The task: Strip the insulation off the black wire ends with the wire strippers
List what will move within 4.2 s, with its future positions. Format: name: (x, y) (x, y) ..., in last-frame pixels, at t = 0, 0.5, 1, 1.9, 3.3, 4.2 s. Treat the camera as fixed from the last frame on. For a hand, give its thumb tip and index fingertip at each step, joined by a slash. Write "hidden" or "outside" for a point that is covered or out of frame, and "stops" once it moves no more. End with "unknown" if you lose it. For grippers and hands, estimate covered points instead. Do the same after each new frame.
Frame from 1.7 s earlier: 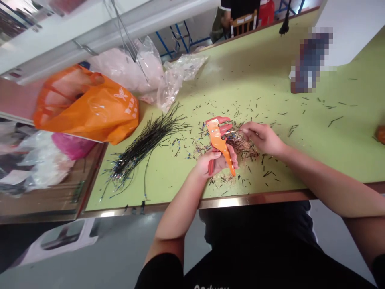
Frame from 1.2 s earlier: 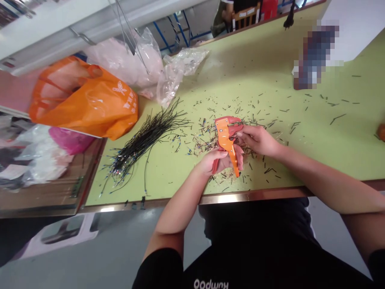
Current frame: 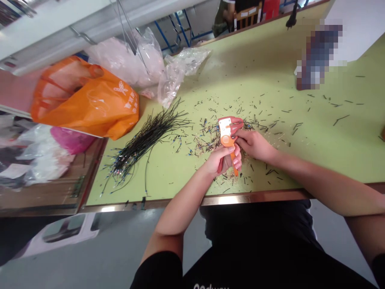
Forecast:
orange and red wire stripper: (227, 140) (227, 139) (223, 137) (225, 138) (226, 141) (181, 130)
thin black wire: (238, 135) (236, 134) (234, 134) (243, 122) (242, 125) (272, 99)
left hand: (235, 147)/(234, 156) (236, 147)/(233, 155) (233, 138)/(227, 151) (224, 141)/(233, 147) (234, 148)/(231, 154) (193, 131)/(196, 139)
right hand: (237, 139)/(234, 144) (237, 138)/(235, 143) (236, 136)/(235, 141) (248, 123)/(242, 127) (245, 128)/(243, 126) (271, 104)/(265, 107)

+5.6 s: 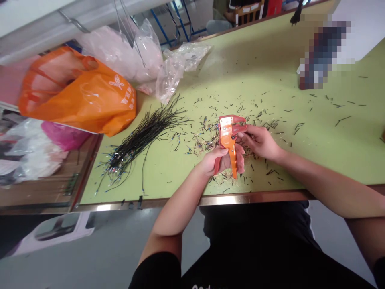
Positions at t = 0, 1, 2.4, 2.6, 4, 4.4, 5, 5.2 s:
left hand: (228, 151)/(240, 154) (230, 163)/(239, 148) (237, 147)/(232, 148) (233, 145)/(230, 144) (236, 153)/(235, 148) stops
right hand: (238, 135)/(236, 139) (240, 134)/(236, 139) (237, 135)/(234, 140) (239, 131)/(234, 134) (303, 71)/(310, 53) (296, 84)/(309, 61) (301, 75)/(329, 63) (302, 74)/(329, 61)

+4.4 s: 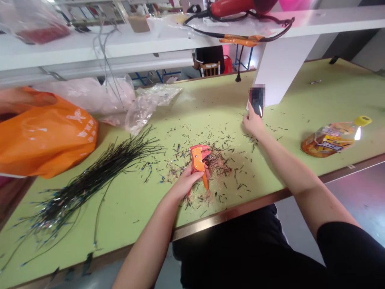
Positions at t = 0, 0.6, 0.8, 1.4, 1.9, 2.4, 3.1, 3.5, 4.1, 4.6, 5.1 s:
right hand: (246, 116)/(250, 102) (248, 110)/(262, 103) (249, 109)/(262, 102) (245, 119)/(256, 106) (253, 115)/(257, 107) (250, 116)/(255, 105) (255, 123)/(255, 111) (254, 121)/(255, 107) (259, 122)/(260, 111) (255, 122)/(256, 109) (258, 123)/(261, 112)

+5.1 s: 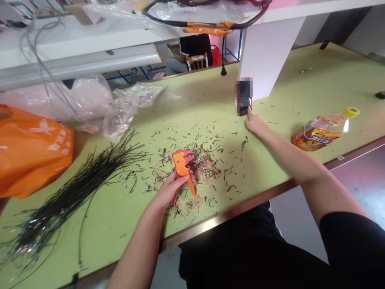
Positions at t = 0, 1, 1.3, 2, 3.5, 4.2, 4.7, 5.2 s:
thin black wire: hidden hidden (224, 118) (200, 154) (203, 157) (202, 156) stops
left hand: (191, 176)/(190, 173) (189, 177)/(190, 172) (189, 178)/(191, 172) (193, 183)/(195, 177) (195, 182)/(198, 178) (195, 181)/(196, 179) stops
right hand: (248, 119)/(251, 106) (253, 107)/(247, 109) (228, 118)/(222, 118) (201, 155)/(203, 154) (206, 157)/(209, 164) (203, 157)/(208, 164) (202, 158)/(207, 164) (198, 157)/(204, 162)

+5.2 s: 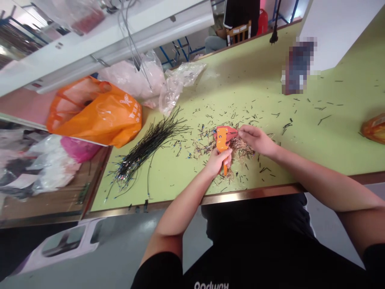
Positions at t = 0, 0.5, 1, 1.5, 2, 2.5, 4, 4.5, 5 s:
orange and red wire stripper: (223, 146) (187, 138) (214, 143) (217, 145) (219, 146) (220, 146) (223, 147) (222, 147) (220, 145)
thin black wire: (238, 131) (273, 131) (244, 130) (245, 130) (242, 131) (242, 130) (243, 130) (242, 130) (243, 127)
left hand: (233, 149)/(229, 154) (195, 137)/(199, 140) (218, 148)/(223, 149) (220, 149)/(226, 152) (223, 153)/(228, 155) (229, 150)/(226, 156) (228, 154)/(231, 156) (232, 153)/(230, 155) (229, 152)/(229, 154)
right hand: (237, 133)/(241, 139) (264, 108)/(264, 117) (247, 126)/(245, 133) (248, 129)/(246, 138) (245, 130)/(244, 139) (243, 129)/(243, 136) (244, 131)/(244, 138) (244, 130)/(244, 137) (246, 127)/(245, 135)

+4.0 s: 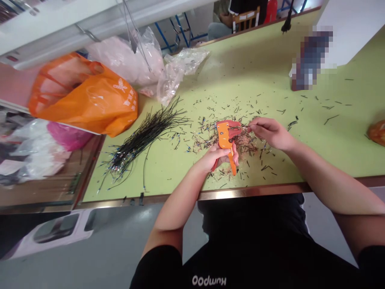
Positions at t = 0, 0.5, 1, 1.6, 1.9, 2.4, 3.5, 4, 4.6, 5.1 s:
orange and red wire stripper: (226, 143) (224, 142) (223, 140) (212, 133) (219, 138) (227, 144) (225, 141) stops
thin black wire: (248, 126) (248, 126) (249, 122) (252, 121) (249, 124) (241, 135) (235, 135) (238, 125) stops
left hand: (231, 150)/(233, 152) (235, 150)/(232, 152) (232, 148)/(232, 150) (216, 138)/(221, 139) (221, 144)/(229, 145) (228, 150)/(235, 153) (236, 144)/(232, 149) (231, 144)/(231, 144) (232, 148)/(233, 144) (231, 148)/(232, 144)
right hand: (250, 127)/(249, 135) (249, 126)/(249, 133) (253, 122)/(250, 131) (254, 123)/(251, 129) (253, 123)/(249, 130) (238, 137)/(236, 145) (234, 138)/(234, 144) (238, 128)/(240, 135) (244, 126)/(242, 125) (242, 124)/(242, 124)

